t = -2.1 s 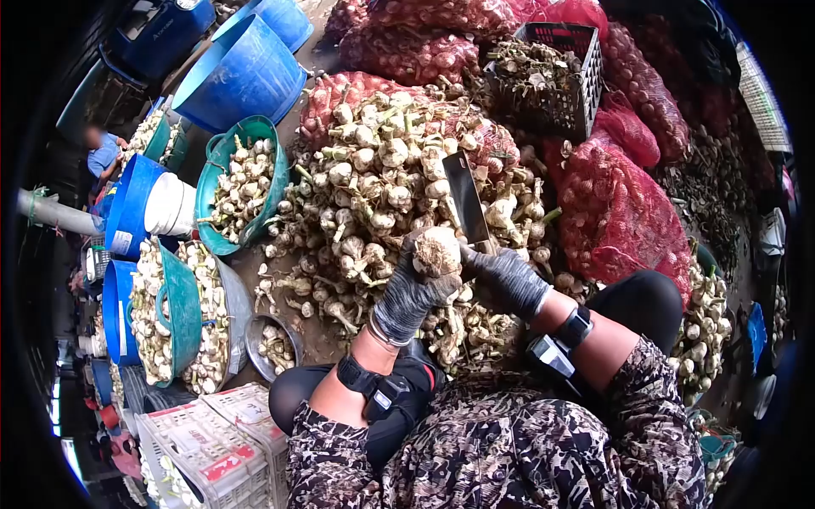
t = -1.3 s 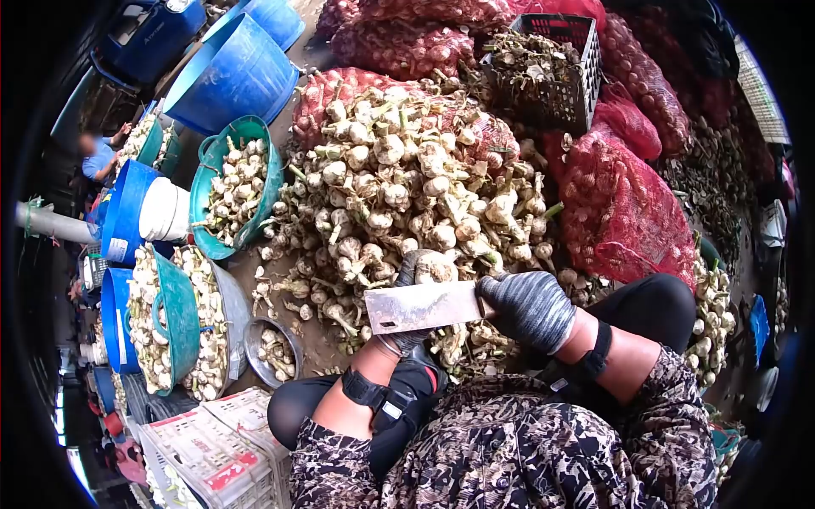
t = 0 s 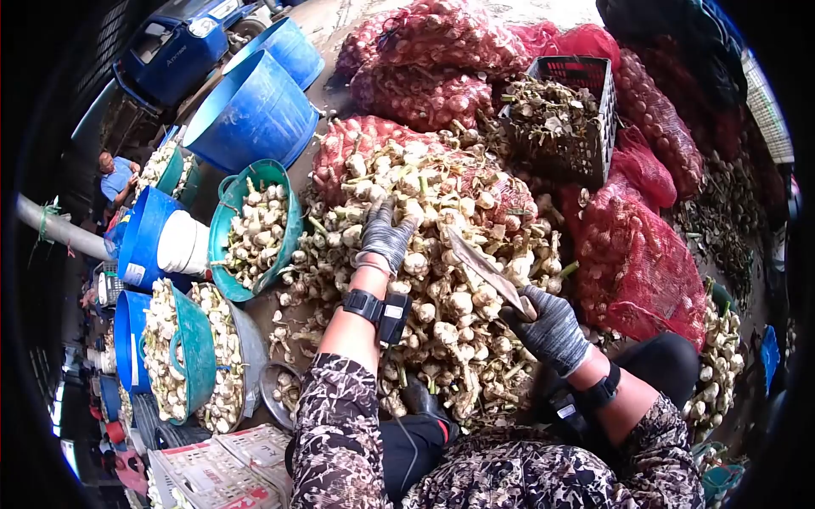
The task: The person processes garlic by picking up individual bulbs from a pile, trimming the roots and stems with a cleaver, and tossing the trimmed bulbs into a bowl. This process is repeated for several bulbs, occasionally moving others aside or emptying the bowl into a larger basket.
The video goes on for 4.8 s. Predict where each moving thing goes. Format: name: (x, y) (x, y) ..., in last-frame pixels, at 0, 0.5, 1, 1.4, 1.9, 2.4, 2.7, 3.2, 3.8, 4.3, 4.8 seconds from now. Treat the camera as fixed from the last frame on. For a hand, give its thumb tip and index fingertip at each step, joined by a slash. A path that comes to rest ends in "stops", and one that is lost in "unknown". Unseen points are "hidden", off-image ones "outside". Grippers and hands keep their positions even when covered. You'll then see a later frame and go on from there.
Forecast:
steel cleaver: (486, 271) (491, 287) (527, 260) (467, 321) (455, 372) (444, 374) (496, 277) (504, 255) (505, 263) (475, 274) (455, 292)
garlic bulb: hidden (441, 309) (469, 334) (452, 338) (453, 348) (437, 343) (325, 281) hidden hidden hidden hidden
left hand: (406, 215)/(387, 197) (448, 316)/(440, 299) (473, 376)/(448, 305) (472, 359)/(464, 317) (463, 374)/(458, 349) (456, 368)/(447, 339) (318, 277)/(336, 267) (416, 217)/(407, 198) (419, 229)/(408, 206) (362, 287)/(359, 282) (326, 355)/(316, 345)
right hand: (505, 314)/(514, 302) (521, 318)/(527, 307) (506, 317)/(505, 328) (499, 353)/(503, 341) (506, 369)/(504, 359) (501, 368)/(501, 355) (515, 316)/(524, 308) (509, 300)/(518, 292) (517, 311)/(523, 302) (497, 317)/(503, 301) (474, 331)/(479, 321)

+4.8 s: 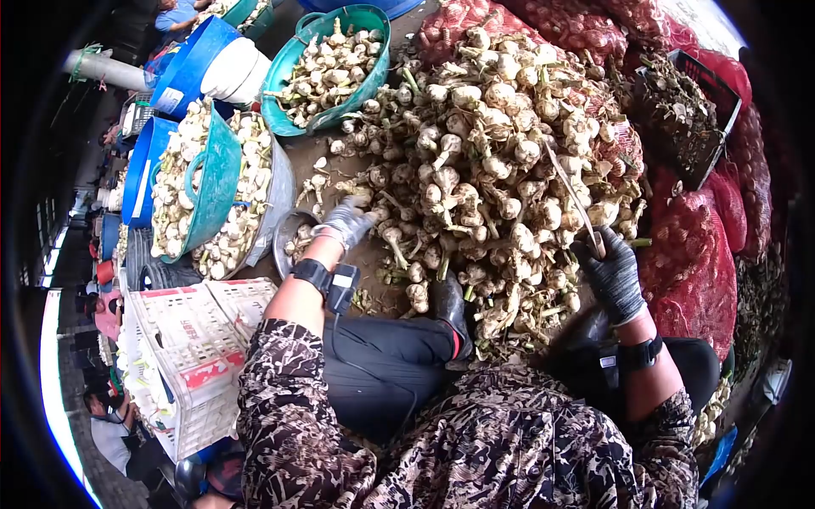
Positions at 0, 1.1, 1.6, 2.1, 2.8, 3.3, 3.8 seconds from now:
steel cleaver: (573, 197) (519, 288) (576, 250) (515, 317) (554, 259) (576, 238) (573, 205)
garlic bulb: hidden (496, 246) (514, 310) (511, 268) (529, 285) (475, 215) (371, 24)
left hand: (374, 214)/(363, 200) (514, 302)/(527, 265) (544, 349)/(553, 296) (519, 283)/(540, 260) (557, 296)/(569, 271) (493, 223)/(498, 218) (426, 163)/(425, 164)
right hand: (576, 247)/(583, 240) (559, 319)/(568, 297) (597, 285)/(605, 277) (568, 327)/(573, 312) (560, 321)/(570, 274) (590, 280)/(598, 273) (574, 254)/(581, 247)

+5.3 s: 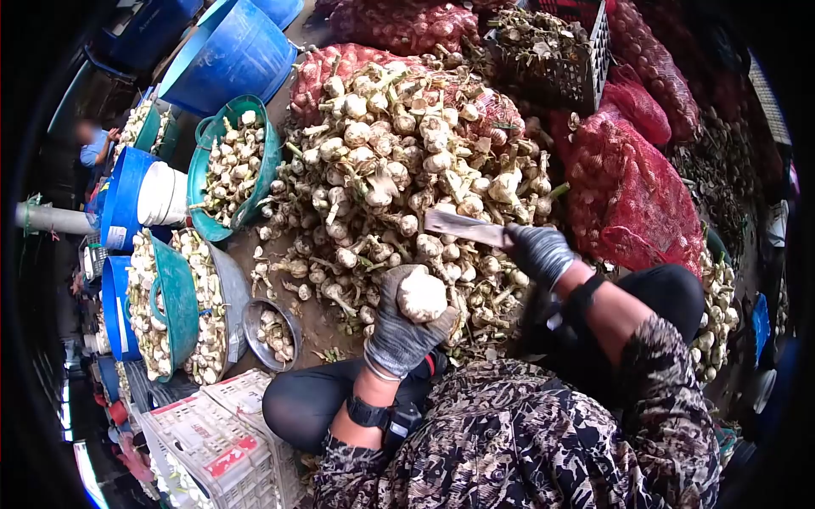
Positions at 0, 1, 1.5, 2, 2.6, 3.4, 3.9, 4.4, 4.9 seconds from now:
steel cleaver: (467, 229) (464, 212) (435, 206) (405, 261) (474, 170) (427, 303) (410, 315) (439, 260) (446, 200)
garlic bulb: (422, 296) (356, 250) hidden hidden hidden hidden hidden hidden hidden
garlic bulb: hidden hidden hidden (373, 269) (418, 248) (419, 270) (413, 272) (419, 284) hidden
left hand: (451, 306)/(420, 267) (352, 249)/(358, 241) (360, 254)/(352, 237) (383, 266)/(377, 253) (415, 271)/(415, 235) (427, 287)/(423, 256) (390, 257)/(409, 263) (439, 298)/(428, 269) (274, 201)/(276, 196)
right hand: (499, 254)/(504, 245) (491, 244)/(502, 239) (459, 243)/(471, 237) (448, 278)/(453, 261) (464, 230)/(465, 238) (488, 283)/(481, 273) (469, 304)/(461, 287) (480, 261)/(482, 251) (470, 232)/(478, 217)

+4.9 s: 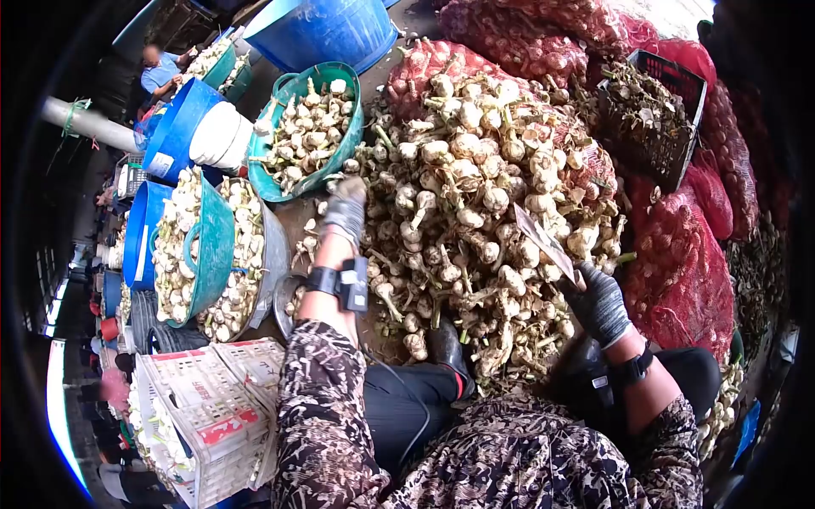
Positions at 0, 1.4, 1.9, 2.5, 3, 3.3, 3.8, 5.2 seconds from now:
steel cleaver: (546, 246) (613, 233) (514, 333) (572, 239) (545, 246) (526, 261) (501, 262) (611, 235)
garlic bulb: hidden (553, 285) (526, 296) (520, 323) hidden hidden hidden hidden
garlic bulb: hidden hidden hidden hidden hidden hidden (423, 346) (552, 346)
left hand: (362, 186)/(364, 181) (555, 340)/(556, 272) (529, 307)/(531, 276) (527, 335)/(523, 303) (305, 189)/(317, 183) (362, 292)/(371, 288) (422, 324)/(422, 326) (576, 372)/(535, 296)
right hand: (561, 284)/(570, 271) (588, 282)/(577, 294) (567, 343)/(573, 330) (595, 280)/(601, 269) (557, 287)/(568, 275) (544, 299)/(553, 285) (533, 291)/(543, 276) (586, 301)/(579, 313)

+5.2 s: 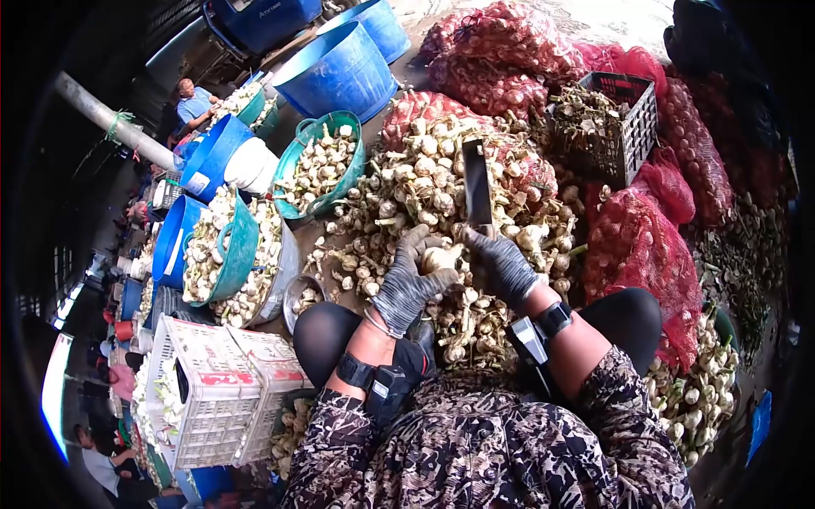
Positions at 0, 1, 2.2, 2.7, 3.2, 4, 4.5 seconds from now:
steel cleaver: (478, 186) (368, 293) (385, 225) (369, 244) (360, 308) (357, 239) (357, 284)
garlic bulb: (439, 260) (372, 268) hidden hidden hidden hidden hidden
garlic bulb: hidden hidden hidden (378, 289) (362, 284) (363, 279) hidden
left hand: (457, 275)/(428, 230) (380, 288)/(379, 262) (388, 313)/(377, 298) (378, 286)/(377, 283) (368, 299)/(362, 279) (382, 290)/(349, 258) (377, 293)/(377, 283)
right hand: (466, 231)/(470, 247) (409, 289)/(408, 276) (403, 257)/(396, 256) (385, 270)/(391, 259) (399, 300)/(394, 287) (368, 273)/(373, 270) (380, 295)/(382, 267)

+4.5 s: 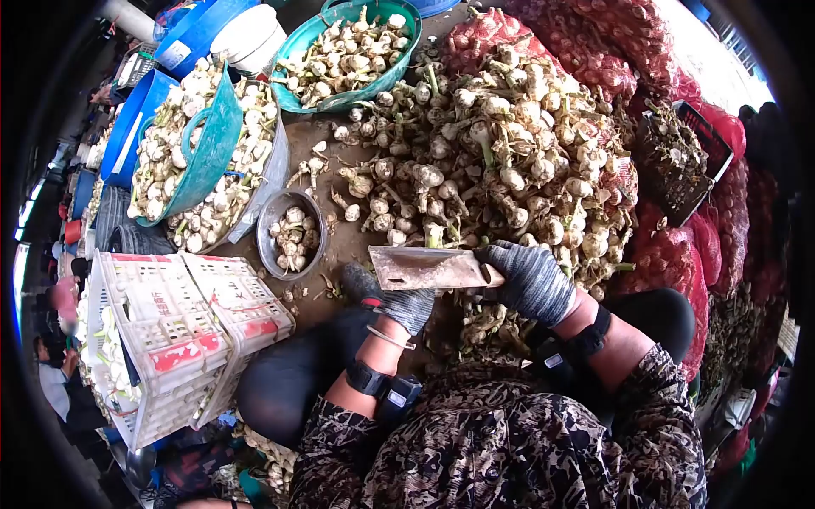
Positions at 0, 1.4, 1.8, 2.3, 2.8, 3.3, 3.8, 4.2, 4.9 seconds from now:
steel cleaver: (432, 267) (444, 252) (457, 287) (501, 188) (453, 259) (458, 264) (507, 171) (469, 222) (489, 237)
garlic bulb: hidden (454, 222) (457, 254) (473, 263) hidden hidden hidden hidden hidden
garlic bulb: hidden hidden hidden hidden hidden hidden (461, 247) (458, 250) (472, 281)
left hand: (432, 267)/(431, 249) (453, 246)/(457, 220) (463, 292)/(468, 256) (507, 288)/(468, 222) (450, 252)/(471, 251) (466, 273)/(461, 254) (485, 277)/(458, 227) (477, 273)/(458, 224) (491, 296)/(472, 255)
right hand: (474, 299)/(477, 252) (503, 268)/(505, 248) (508, 291)/(510, 268) (511, 255)/(503, 246) (492, 304)/(490, 254) (505, 283)/(512, 265) (493, 235)/(501, 242) (492, 272)/(498, 255) (528, 253)/(530, 245)

